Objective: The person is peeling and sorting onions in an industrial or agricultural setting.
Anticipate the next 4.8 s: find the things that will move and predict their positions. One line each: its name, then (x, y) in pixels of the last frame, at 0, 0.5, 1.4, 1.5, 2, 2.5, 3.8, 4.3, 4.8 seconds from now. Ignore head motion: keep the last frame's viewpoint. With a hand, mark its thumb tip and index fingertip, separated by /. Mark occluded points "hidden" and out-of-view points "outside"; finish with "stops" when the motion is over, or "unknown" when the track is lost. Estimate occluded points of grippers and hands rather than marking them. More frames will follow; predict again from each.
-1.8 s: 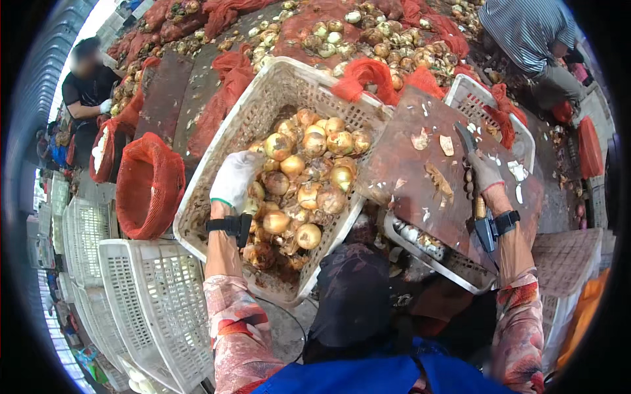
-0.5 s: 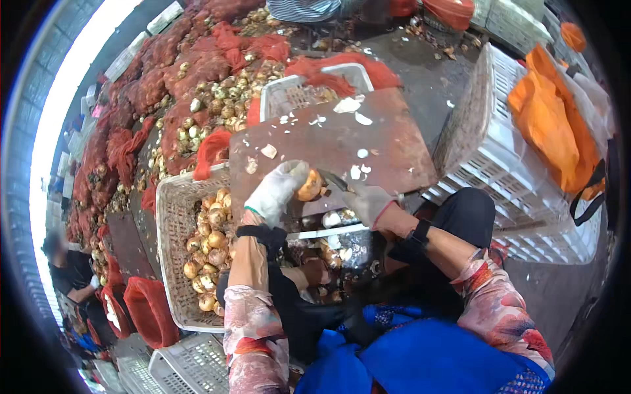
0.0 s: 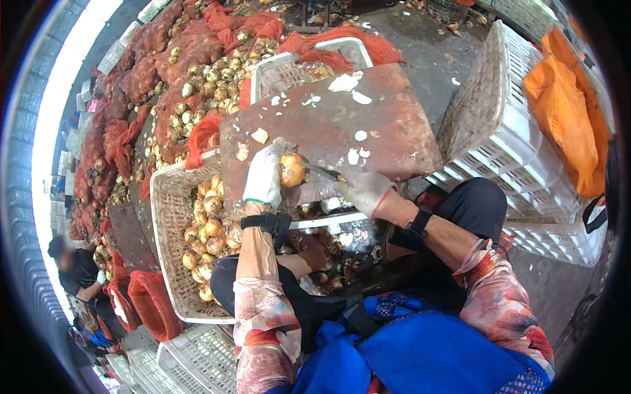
small knife: (327, 174) (321, 180) (301, 187) (296, 188) (297, 182) (298, 186) (293, 195) (304, 174) (299, 183)
yellow onion: (291, 169) (292, 170) (282, 177) (281, 177) (280, 179) (281, 179) (274, 178) (279, 179) (280, 184)
left hand: (281, 141)/(294, 147) (282, 143)/(292, 145) (272, 146)/(283, 148) (270, 147)/(282, 150) (264, 149)/(282, 157) (280, 148)/(287, 152) (269, 154)/(276, 147) (265, 158)/(264, 152) (263, 159)/(272, 164)
right hand: (334, 189)/(342, 187) (324, 197)/(330, 194) (305, 194)/(308, 183) (302, 195)/(310, 187) (317, 188)/(315, 181) (321, 186)/(320, 184) (313, 199)/(319, 195) (308, 185)/(316, 183) (310, 200)/(314, 196)

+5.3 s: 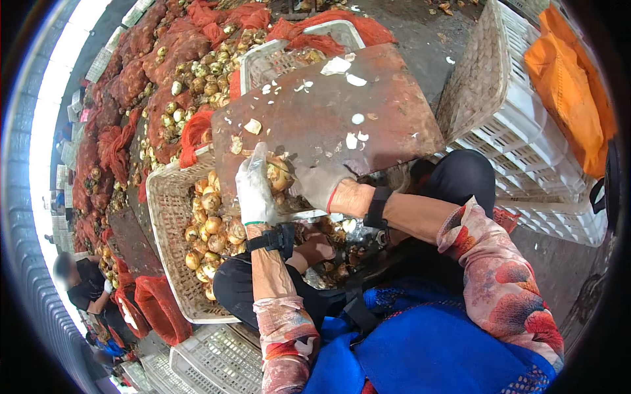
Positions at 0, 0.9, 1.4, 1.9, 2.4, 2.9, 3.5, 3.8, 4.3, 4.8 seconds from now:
small knife: (290, 169) (301, 163) (300, 171) (292, 171) (304, 185) (284, 161) (288, 157) (278, 155) (271, 154) hidden
left hand: (261, 147)/(269, 153) (260, 152)/(274, 158) (264, 152)/(273, 157) (265, 155)/(279, 159) (258, 149)/(279, 161) (261, 149)/(278, 160) (260, 145)/(283, 156) (266, 153)/(274, 156) (266, 158)/(271, 155) (268, 166)/(263, 153)
right hand: (304, 186)/(306, 181) (328, 194)/(326, 188) (318, 216)/(314, 204) (301, 205)/(303, 195) (309, 208)/(315, 200) (293, 169)/(296, 163) (291, 164)/(299, 160) (285, 164)/(295, 158) (292, 166)/(293, 162) (303, 157)/(306, 150)

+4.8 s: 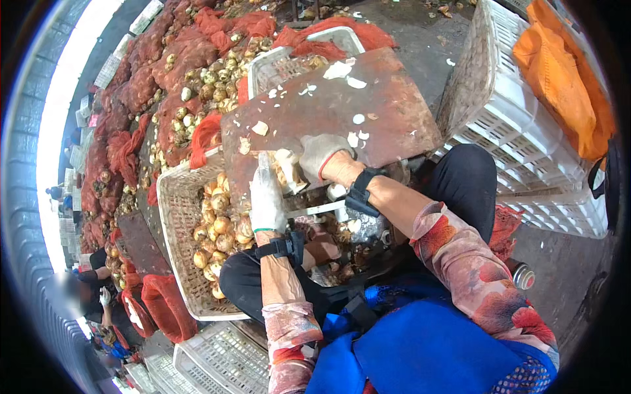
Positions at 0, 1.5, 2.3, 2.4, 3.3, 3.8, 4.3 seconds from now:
small knife: hidden (308, 140) (313, 126) (306, 128) (308, 124) (284, 145) (284, 138)
yellow onion: (283, 167) (294, 153) (288, 164) (285, 165) (280, 170) (276, 171) (264, 179)
left hand: (273, 166)/(268, 155) (278, 145)/(283, 142) (266, 149)/(282, 155) (265, 149)/(281, 152) (257, 158)/(268, 157) (264, 157)/(267, 152) (244, 166)/(256, 162)
right hand: (306, 157)/(309, 151) (302, 147)/(314, 145) (313, 141)/(323, 133) (306, 149)/(318, 138) (313, 136)/(320, 126) (298, 157)/(300, 153) (294, 153)/(299, 137)

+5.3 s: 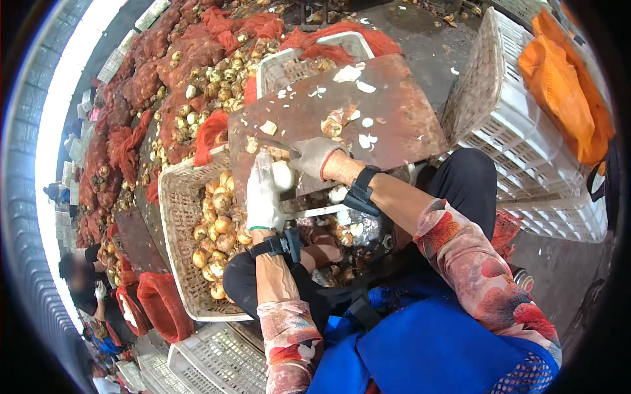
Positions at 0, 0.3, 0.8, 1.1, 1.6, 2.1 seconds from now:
small knife: (281, 147) (277, 149) (295, 138) (280, 151) (271, 156) hidden
yellow onion: (281, 175) (285, 178) (276, 177) (276, 179) (268, 181) (278, 169)
left hand: (273, 168)/(270, 155) (281, 178)/(272, 152) (255, 165)/(261, 161) (254, 165)/(261, 169) (272, 174)/(253, 166) (275, 150)/(273, 151)
right hand: (293, 163)/(296, 157) (288, 162)/(296, 160) (302, 157)/(308, 152) (284, 166)/(295, 160) (290, 171)/(290, 164) (286, 175)/(289, 165)

